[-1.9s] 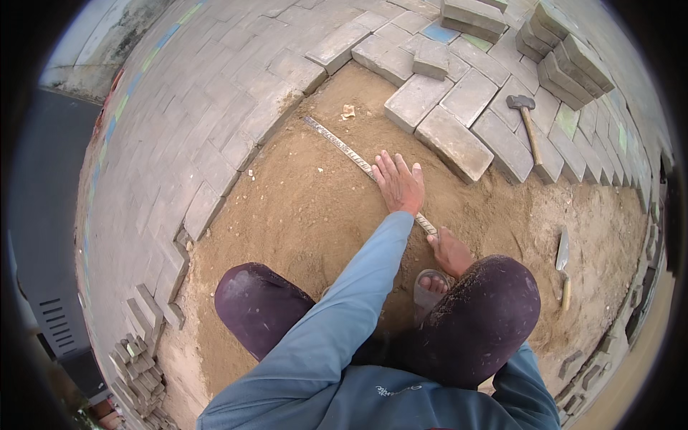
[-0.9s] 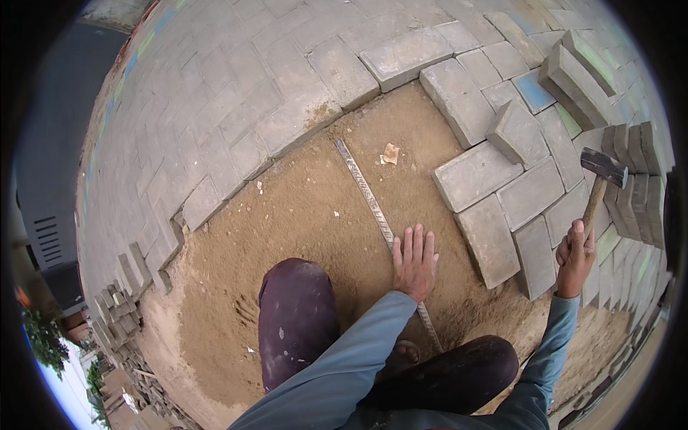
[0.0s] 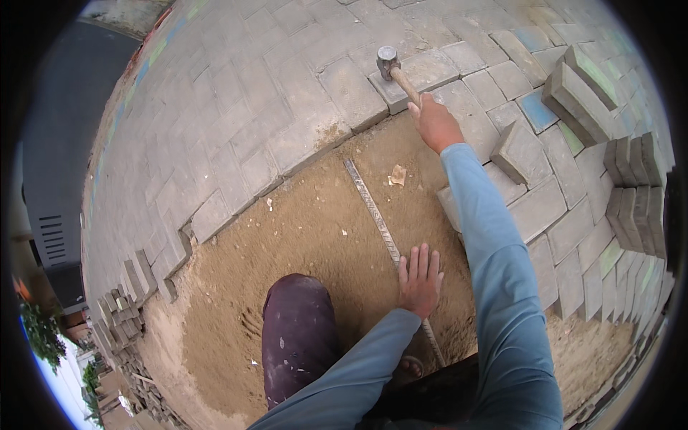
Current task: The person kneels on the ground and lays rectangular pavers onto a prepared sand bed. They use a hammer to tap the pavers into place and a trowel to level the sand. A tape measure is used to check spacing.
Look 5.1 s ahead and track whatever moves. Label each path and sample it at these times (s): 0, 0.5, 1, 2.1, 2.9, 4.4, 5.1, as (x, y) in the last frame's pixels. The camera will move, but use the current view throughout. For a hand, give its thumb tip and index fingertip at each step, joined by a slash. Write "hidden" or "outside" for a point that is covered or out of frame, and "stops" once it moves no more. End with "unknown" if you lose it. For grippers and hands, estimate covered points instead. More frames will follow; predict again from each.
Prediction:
hammer with wooden handle: (400, 78) (396, 79) (391, 77) (425, 66) (439, 42) (427, 128) (557, 253)
right hand: (405, 97)/(421, 102) (404, 101)/(417, 103) (399, 97)/(412, 101) (421, 84)/(435, 90) (434, 71)/(447, 77) (441, 157)/(449, 173) (540, 273)/(552, 270)

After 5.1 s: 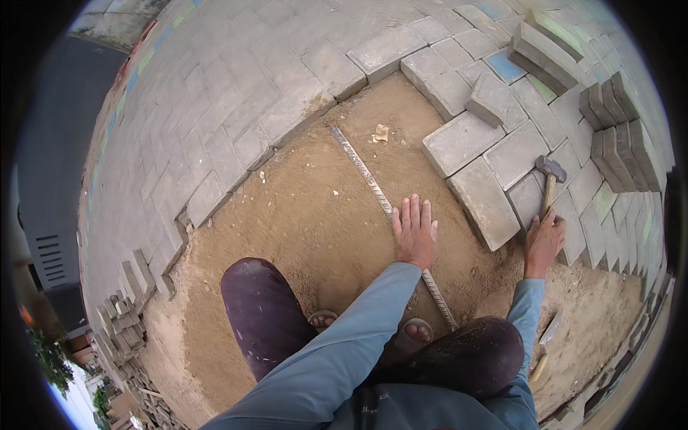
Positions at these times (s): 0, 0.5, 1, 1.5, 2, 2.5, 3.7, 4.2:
ribbed metal rod: (391, 215) (393, 222) (409, 233) (401, 220) (395, 202) (400, 205) (388, 209) (398, 204)
left hand: (435, 225)/(424, 200) (401, 233)/(393, 222) (422, 231)/(421, 235) (417, 218)/(418, 224) (410, 204)/(412, 208) (406, 216)/(409, 221) (392, 205)/(396, 216) (405, 202)/(410, 207)
right hand: (537, 218)/(549, 214) (436, 306)/(436, 304) (448, 322)/(442, 318) (443, 309)/(439, 314) (432, 290)/(428, 297) (435, 289)/(433, 292) (417, 291)/(416, 299) (442, 289)/(453, 284)

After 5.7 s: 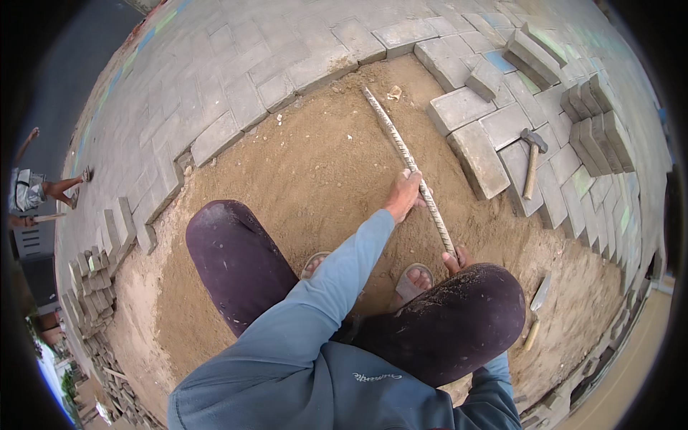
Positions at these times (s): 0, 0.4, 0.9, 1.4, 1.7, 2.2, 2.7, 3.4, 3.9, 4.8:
ribbed metal rod: (415, 172) (384, 163) (379, 169) (403, 163) (423, 177) (424, 175) (418, 177) (427, 177) (395, 183) (375, 171)
left hand: (420, 170)/(423, 180) (390, 161)/(394, 170) (383, 163)/(388, 175) (406, 163)/(410, 172) (433, 189)/(433, 200) (427, 177)/(428, 189) (423, 181)/(422, 195) (426, 178)/(423, 190) (398, 185)/(397, 197) (380, 168)/(379, 180)
right hand: (448, 256)/(448, 249) (422, 246)/(422, 240) (425, 248)/(421, 246) (437, 238)/(435, 240) (462, 273)/(456, 273) (459, 255)/(452, 261) (458, 260)/(456, 260) (450, 261)/(446, 274) (423, 271)/(425, 254) (418, 246)/(415, 248)

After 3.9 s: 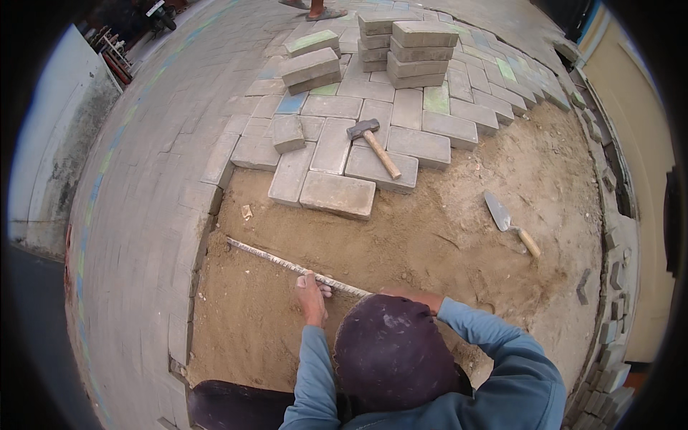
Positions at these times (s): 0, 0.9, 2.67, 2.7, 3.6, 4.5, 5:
ribbed metal rod: (304, 272) (286, 276) hidden hidden hidden hidden hidden
trowel with wooden handle: (509, 223) (509, 223) (523, 221) (513, 218) (233, 304) (234, 290) (257, 200)
left hand: (310, 270)/(317, 278) (289, 270)/(296, 278) (228, 339)/(222, 344) (228, 342)/(220, 349) (238, 352)/(227, 359) stops
right hand: (382, 311)/(376, 295) (361, 298)/(364, 299) (522, 235)/(530, 229) (519, 234)/(526, 230) (257, 297)/(256, 283) (255, 287)/(256, 275) (260, 203)/(271, 206)

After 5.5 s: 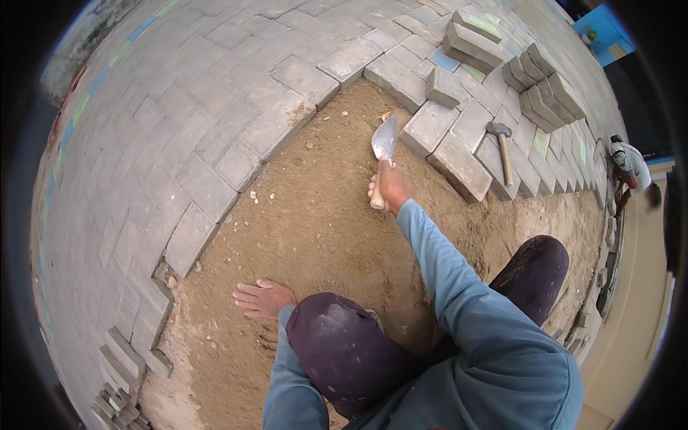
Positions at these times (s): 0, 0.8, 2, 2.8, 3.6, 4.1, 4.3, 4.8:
trowel with wooden handle: (383, 157) (369, 116) (257, 325) (437, 178) (514, 124) (516, 130) (518, 132) (526, 130)
left hand: (258, 282)/(237, 287) (260, 281)/(239, 286) (286, 406)/(273, 411) (287, 403)/(275, 405) (282, 410)/(272, 412) (300, 410)/(298, 410) (262, 415)/(253, 414) (231, 8)/outside
right hand: (385, 156)/(378, 166) (372, 117)/(373, 125) (275, 317)/(278, 308) (463, 183)/(476, 170) (514, 138)/(523, 138) (523, 148)/(525, 149) (520, 149)/(525, 143) (488, 101)/(486, 96)

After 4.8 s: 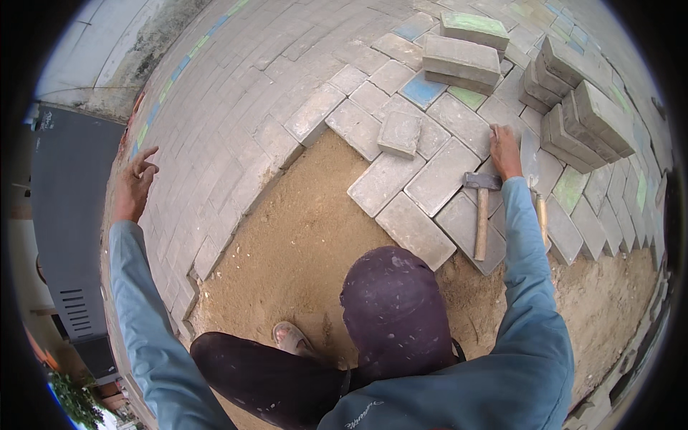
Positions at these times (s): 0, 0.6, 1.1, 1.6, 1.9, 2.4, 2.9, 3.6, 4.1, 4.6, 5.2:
hammer with wooden handle: (483, 205) (483, 205) (483, 205) (483, 205) (483, 205) (483, 205) (483, 205) (483, 205) (487, 202) (365, 123) (334, 133)
gray rectangular paver: (461, 58) (466, 59) (452, 65) (308, 143) (315, 154) stops
left hand: (151, 166)/(154, 150) (446, 78)/(456, 39) (448, 83)/(451, 49) (318, 163)/(283, 134) (328, 173)/(300, 144) (328, 175)/(305, 142) (327, 175)/(300, 148) (331, 168)/(304, 147) (333, 164)/(304, 145) stops
right hand: (492, 133)/(493, 125) (487, 130)/(487, 121) (492, 128)/(492, 119) (494, 128)/(492, 119) (498, 128)/(496, 121) (499, 131)/(498, 123) (525, 148)/(528, 137) (539, 187)/(551, 177) (493, 217)/(498, 220) (387, 148)/(400, 132) (355, 145)/(364, 134)

